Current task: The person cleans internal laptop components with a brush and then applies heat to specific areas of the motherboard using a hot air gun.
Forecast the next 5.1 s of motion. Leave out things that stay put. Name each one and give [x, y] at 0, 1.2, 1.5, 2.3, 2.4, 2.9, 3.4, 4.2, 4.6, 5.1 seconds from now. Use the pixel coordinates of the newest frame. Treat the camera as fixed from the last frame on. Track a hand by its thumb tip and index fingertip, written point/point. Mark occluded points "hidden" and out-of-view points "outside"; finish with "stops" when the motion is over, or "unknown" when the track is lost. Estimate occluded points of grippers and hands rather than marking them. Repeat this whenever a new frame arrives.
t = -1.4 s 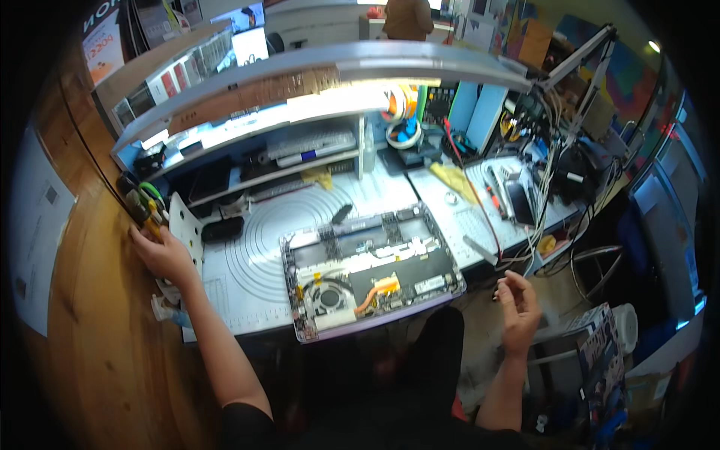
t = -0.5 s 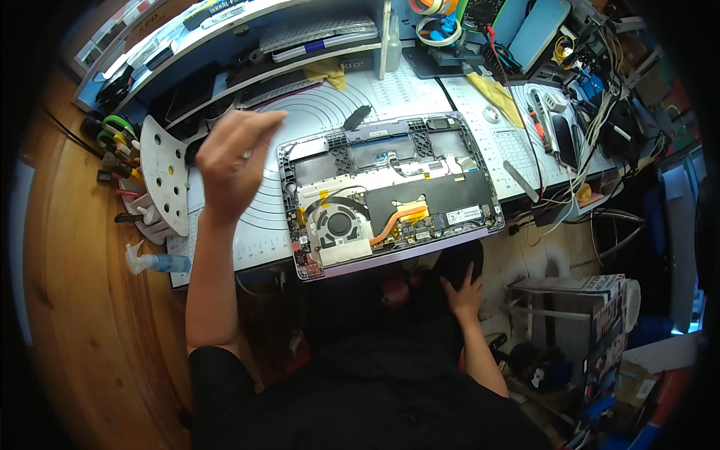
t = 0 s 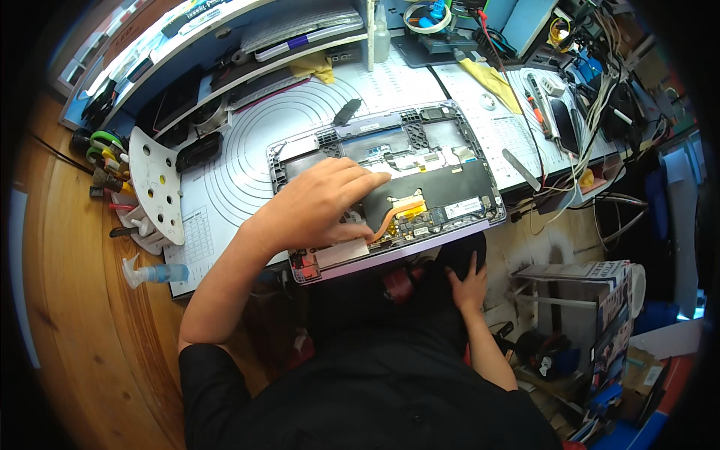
black insulating sheet with yellow tape: [436, 188] [443, 185] [446, 184] [450, 177] [452, 177] [454, 175] [460, 174] [458, 168] [445, 164] [444, 167]
left hand: [366, 231]/[391, 174] [389, 181]/[432, 142] [416, 155]/[460, 117] [267, 128]/[272, 90] [265, 131]/[270, 94] [268, 135]/[274, 101] [271, 138]/[280, 108] [289, 157]/[298, 136] [291, 157]/[300, 137] [299, 151]/[308, 134]
right hand: [447, 270]/[477, 251] [443, 279]/[460, 259] [440, 226]/[445, 218] [463, 173]/[463, 178] [464, 174]/[464, 177] [462, 173]/[461, 172] [474, 169]/[472, 166] [475, 162]/[473, 156] [458, 159]/[456, 155] [462, 162]/[457, 160]

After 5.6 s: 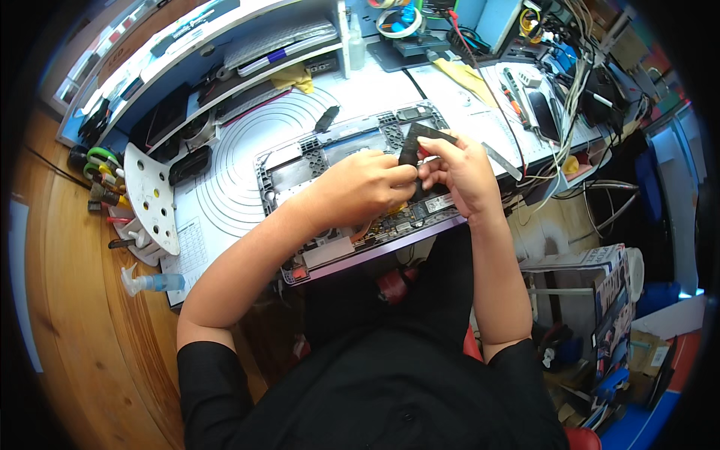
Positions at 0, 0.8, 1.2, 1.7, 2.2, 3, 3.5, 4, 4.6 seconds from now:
black insulating sheet with yellow tape: [414, 151] [431, 167] [431, 165] [427, 164] [430, 173] [428, 174] [425, 174] [425, 170] [421, 162]
left hand: [392, 201]/[407, 191] [394, 200]/[407, 187] [395, 202]/[403, 188] [393, 201]/[405, 187] [395, 197]/[406, 187] [396, 197]/[400, 194] [396, 196]/[403, 190] [397, 196]/[405, 185] [395, 156]/[395, 152]
right hand: [426, 142]/[423, 138] [434, 229]/[434, 211] [421, 231]/[425, 211] [442, 226]/[445, 208] [480, 200]/[482, 199] [477, 190]/[479, 190] [469, 185]/[461, 173] [463, 167]/[467, 165] [471, 175]/[476, 164]

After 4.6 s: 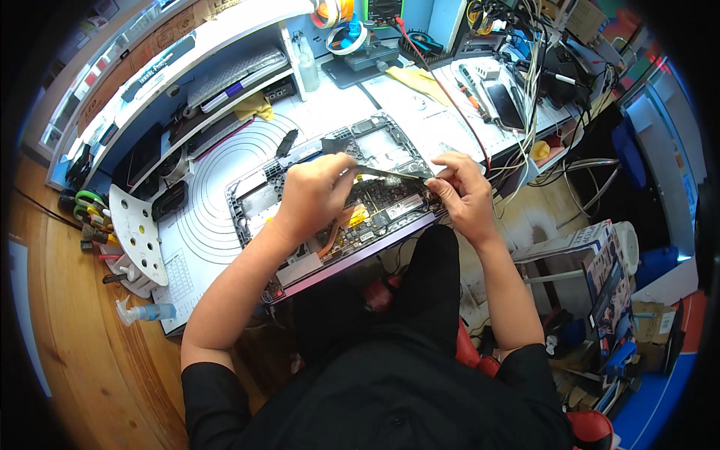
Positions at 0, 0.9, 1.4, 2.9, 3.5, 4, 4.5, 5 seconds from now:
black insulating sheet with yellow tape: [380, 172] [371, 149] [426, 74] [409, 100] stops
left hand: [353, 170]/[352, 166] [336, 164]/[334, 163] [328, 192]/[324, 130] [220, 187]/[219, 167] [219, 191]/[221, 177] [215, 188]/[217, 180] [207, 181]/[206, 173] [206, 181]/[205, 174]
right hand: [432, 177]/[435, 166] [393, 138]/[400, 141] [460, 82]/[458, 84] [456, 212]/[465, 190] [434, 234]/[455, 207] [433, 234]/[456, 205] [434, 273]/[450, 254] [427, 278]/[448, 257]

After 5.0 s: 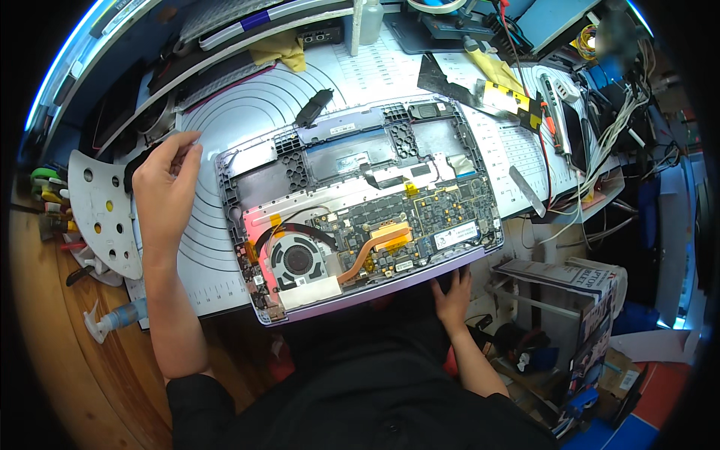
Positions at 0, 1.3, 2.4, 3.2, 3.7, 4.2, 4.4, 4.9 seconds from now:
clear plastic squeeze bottle: [370, 25] [370, 25] [374, 20] [564, 205] [568, 205] [539, 185] [533, 192] [491, 179]
left hand: [194, 147]/[193, 134] [189, 157]/[192, 136] [206, 143]/[205, 137] stops

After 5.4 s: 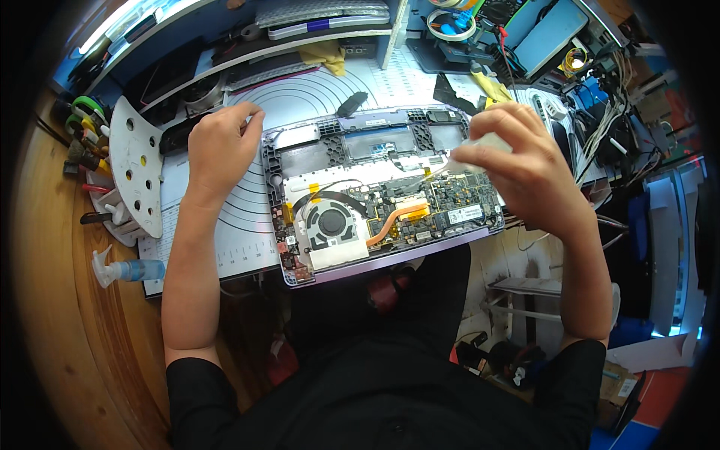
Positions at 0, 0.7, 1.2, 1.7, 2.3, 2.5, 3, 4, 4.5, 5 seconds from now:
clear plastic squeeze bottle: [481, 150] [548, 177] [536, 162] [556, 180] [536, 173] [532, 169] [550, 172] [401, 47] stops
left hand: [259, 116]/[258, 115] [255, 115]/[253, 114] [255, 115]/[251, 114] [255, 115]/[253, 115] [248, 111]/[246, 111] [250, 109]/[245, 108] [239, 100]/[243, 111] [293, 133]/[295, 99] [258, 104]/[254, 84] [91, 146]/[76, 136]
right hand: [494, 167]/[466, 164] [557, 179]/[543, 170] [547, 170]/[531, 159] [563, 189]/[550, 177] [545, 181]/[534, 159] [543, 176]/[529, 160] [553, 179]/[546, 157] [345, 93]/[345, 62] [475, 116]/[473, 98] [534, 231]/[538, 212]

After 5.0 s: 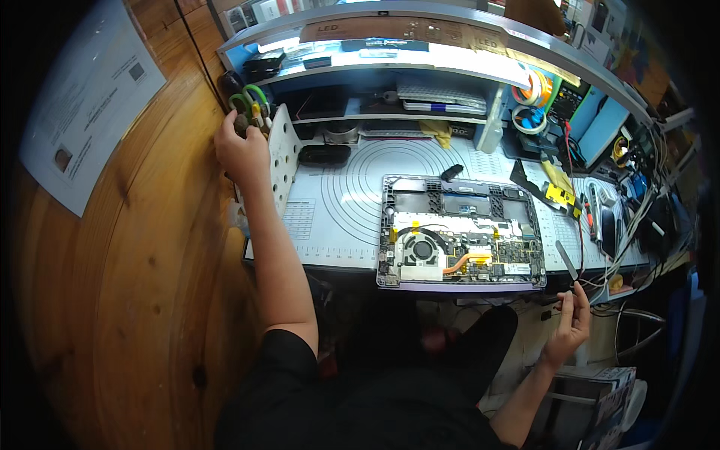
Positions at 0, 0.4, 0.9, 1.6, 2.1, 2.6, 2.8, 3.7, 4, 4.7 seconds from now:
yellow-handled brush: [244, 126] [215, 123] [502, 322] [533, 236] [544, 239] [542, 261] [547, 259] [555, 231] stops
left hand: [247, 126]/[234, 111] [221, 103]/[201, 92] [472, 282]/[474, 248] [388, 148]/[398, 136] [387, 147]/[395, 136] [388, 150]/[396, 140] stops
right hand: [570, 296]/[575, 281] [560, 300]/[565, 285] [495, 338]/[507, 294] [514, 240]/[519, 236] [518, 241]/[521, 239] [527, 253]/[531, 253] [528, 257]/[530, 254] [531, 236]/[535, 237] stops

